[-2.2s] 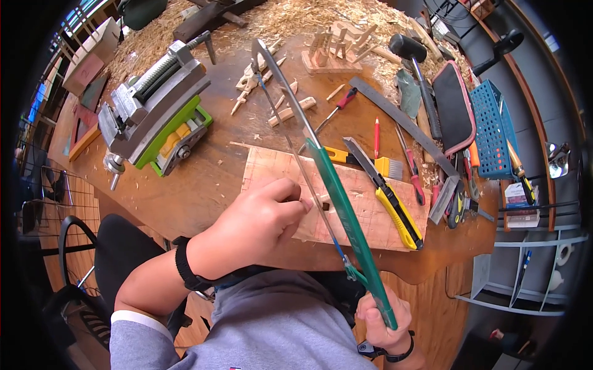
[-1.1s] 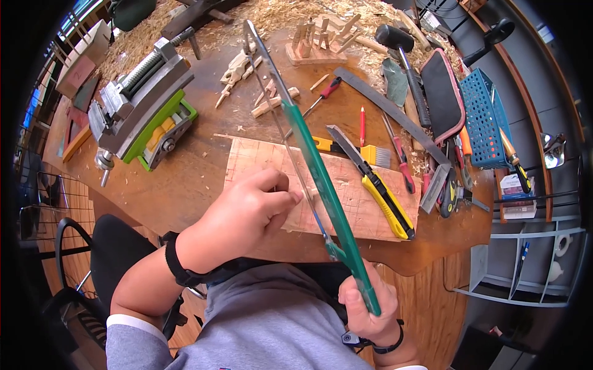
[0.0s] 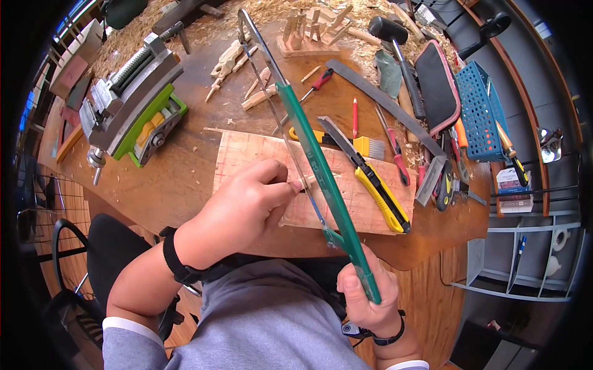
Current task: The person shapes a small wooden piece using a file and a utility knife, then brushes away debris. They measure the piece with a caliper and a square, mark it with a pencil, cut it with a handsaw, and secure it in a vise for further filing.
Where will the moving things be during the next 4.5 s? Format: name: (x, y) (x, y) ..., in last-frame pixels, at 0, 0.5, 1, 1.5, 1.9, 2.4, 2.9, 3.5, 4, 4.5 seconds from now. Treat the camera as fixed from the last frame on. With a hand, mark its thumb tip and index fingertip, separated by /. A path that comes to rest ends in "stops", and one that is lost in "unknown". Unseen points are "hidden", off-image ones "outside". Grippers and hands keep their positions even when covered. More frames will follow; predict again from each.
green-handled hacksaw: (312, 155) (323, 158) (333, 180) (337, 183) (334, 180) (337, 195) (332, 191) (340, 208) (440, 149) (408, 94)
small tapered wooden piece: (306, 182) (315, 189) (312, 180) (314, 181) (310, 178) (303, 162) (295, 155) (288, 146) (295, 173) (280, 147)
flat wooden board with a square hole: (315, 185) (315, 185) (315, 185) (315, 185) (315, 176) (313, 165) (307, 157) (302, 146) (293, 173) (293, 173)
left hand: (290, 199)/(293, 196) (300, 202)/(298, 203) (296, 198)/(303, 196) (298, 195)/(296, 195) (293, 191)/(292, 193) (285, 179)/(290, 176) (282, 171)/(289, 166) (273, 163)/(281, 154) (281, 187)/(286, 163) (279, 164)/(280, 148)
right hand: (343, 281)/(353, 242) (345, 289)/(359, 252) (362, 309)/(364, 293) (362, 301)/(368, 273) (359, 298)/(367, 266) (368, 313)/(376, 284) (363, 310)/(372, 279) (374, 317)/(384, 288) (448, 319)/(457, 247) (418, 194)/(435, 152)

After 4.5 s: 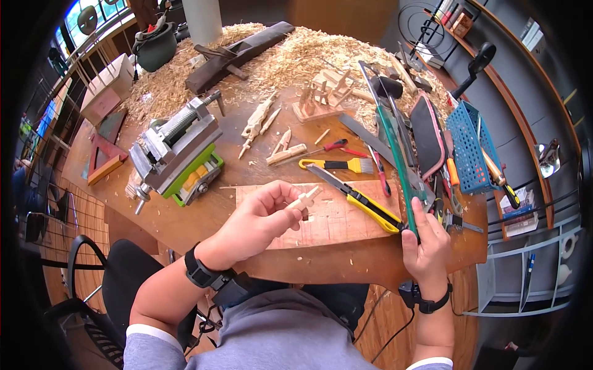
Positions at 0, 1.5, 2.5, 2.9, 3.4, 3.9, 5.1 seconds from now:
green-handled hacksaw: (397, 153) (363, 150) (362, 145) stops
small tapered wooden piece: (302, 201) (281, 192) (253, 186) (235, 171) (180, 166) (168, 170) (170, 178)
silver and green vise: (178, 154) (178, 154) (176, 152) (179, 154) (178, 160) (172, 166) (172, 166)
left hand: (302, 212)/(302, 201) (275, 192)/(299, 190) (153, 183)/(135, 129) (167, 185)/(142, 145) (149, 180)/(147, 155) (144, 171)/(148, 162) (143, 183)/(147, 178)
right hand: (403, 230)/(416, 197) (372, 230)/(383, 195) (287, 176)/(287, 168) (266, 182)/(271, 171) (207, 180)/(210, 172) (192, 180)/(192, 171) (196, 179)/(195, 170)

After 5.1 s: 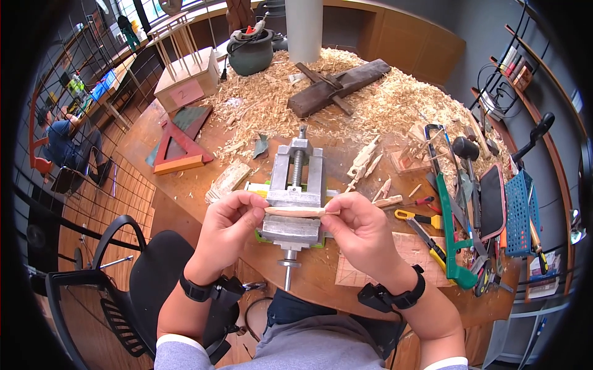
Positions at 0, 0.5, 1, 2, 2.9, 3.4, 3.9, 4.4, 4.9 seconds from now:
small tapered wooden piece: (296, 212) (301, 208) (311, 203) (303, 224) (354, 209) (360, 212) (358, 244) (362, 256) (328, 236)
silver and green vise: (296, 198) (296, 198) (296, 198) (297, 198) (303, 206) (304, 207) (304, 209) (301, 206) (296, 201)
left hand: (261, 209)/(266, 204) (264, 214)/(262, 192) (264, 208)/(263, 181) (281, 245)/(277, 192) (287, 212)/(294, 190) (277, 231)/(303, 196) (277, 228)/(299, 199) (256, 145)/(260, 148) (286, 125)/(299, 119)
right hand: (325, 219)/(327, 211) (336, 214)/(338, 208) (339, 226)/(345, 220) (338, 237)/(338, 230) (382, 225)/(381, 220) (389, 230)/(389, 225) (362, 272)/(359, 256) (334, 278)/(344, 260) (315, 246)/(330, 212)

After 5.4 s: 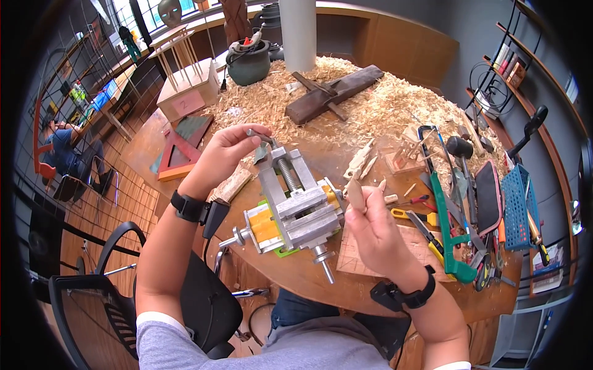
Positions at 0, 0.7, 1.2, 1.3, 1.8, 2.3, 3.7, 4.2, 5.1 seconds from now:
small tapered wooden piece: (356, 194) (314, 208) (312, 208) (313, 208) (313, 208) (311, 209) (312, 209) (313, 208) (326, 171)
left hand: (259, 140)/(268, 131) (279, 130)/(279, 137) (277, 117)/(280, 114) (274, 119)/(277, 116) (257, 149)/(264, 144) (276, 134)/(282, 131) (288, 137)/(295, 124) (298, 139)/(287, 145) (299, 134)/(301, 132)
right hand: (345, 215)/(348, 199) (339, 202)/(334, 195) (338, 202)/(336, 194) (338, 202)/(336, 194) (338, 203)/(335, 194) (339, 202)/(335, 194) (339, 202)/(336, 195) (339, 202)/(336, 195) (336, 216)/(351, 177)

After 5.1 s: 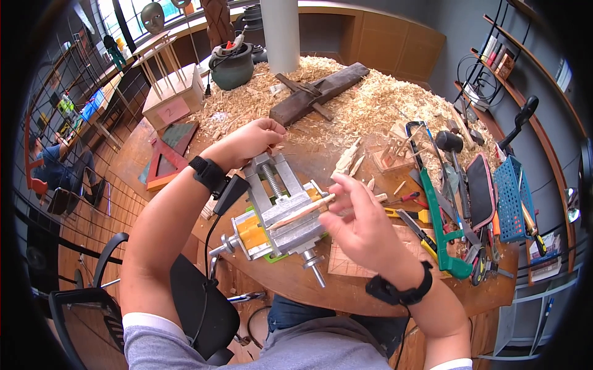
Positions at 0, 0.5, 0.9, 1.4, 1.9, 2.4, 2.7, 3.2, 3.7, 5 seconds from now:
green-handled hacksaw: (434, 197) (434, 197) (434, 197) (434, 197) (434, 197) (433, 202) (439, 201) (469, 181) (373, 207) (404, 211)
silver and green vise: (283, 204) (281, 207) (284, 197) (286, 200) (296, 208) (300, 210) (300, 210) (303, 207) (301, 207) (297, 206)
left hand: (283, 138)/(285, 136) (272, 133)/(275, 125) (238, 141)/(241, 131) (220, 176)/(224, 168) (221, 198)/(226, 187) (228, 196)/(227, 178) (273, 206)/(269, 184) (292, 211)/(292, 195) (293, 186)/(294, 175) (293, 178)/(293, 136)
right hand: (322, 221)/(336, 180) (291, 253)/(342, 186) (319, 225)/(351, 158) (405, 246)/(428, 198) (442, 291)/(462, 258) (450, 279)/(455, 258) (450, 271)/(459, 256) (467, 278)/(471, 274) (396, 339)/(403, 324) (432, 309)/(445, 295)

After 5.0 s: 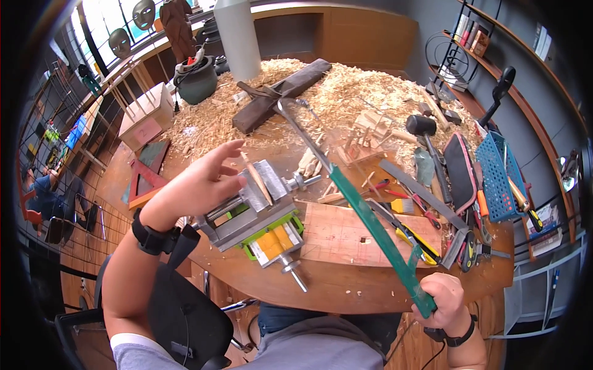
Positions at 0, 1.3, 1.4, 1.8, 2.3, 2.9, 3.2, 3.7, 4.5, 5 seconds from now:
green-handled hacksaw: (359, 203) (401, 176) (397, 175) (293, 155) stops
small tapered wooden piece: (258, 179) (258, 179) (258, 179) (258, 179) (261, 179) (259, 160) (271, 183) (273, 185) (259, 175) (257, 173)
silver and green vise: (252, 210) (245, 213) (244, 213) (242, 212) (245, 214) (237, 213) (239, 213) (233, 215) (236, 215) (242, 214)
left hand: (243, 184)/(242, 142) (209, 235)/(201, 199) (207, 238)/(199, 201) (199, 239)/(193, 211) (202, 235)/(197, 229) (204, 262)/(195, 229) (211, 268)/(195, 230) (176, 227)/(183, 225) (180, 204)/(187, 202) (186, 206)/(192, 198)
right hand: (409, 305)/(421, 290) (421, 248)/(433, 228) (424, 247)/(431, 230) (326, 205)/(329, 186) (238, 163)/(253, 171) (243, 127)/(247, 133) (253, 155)/(261, 161) (261, 182)/(261, 177) (253, 173)/(249, 175) (260, 186)/(257, 183)

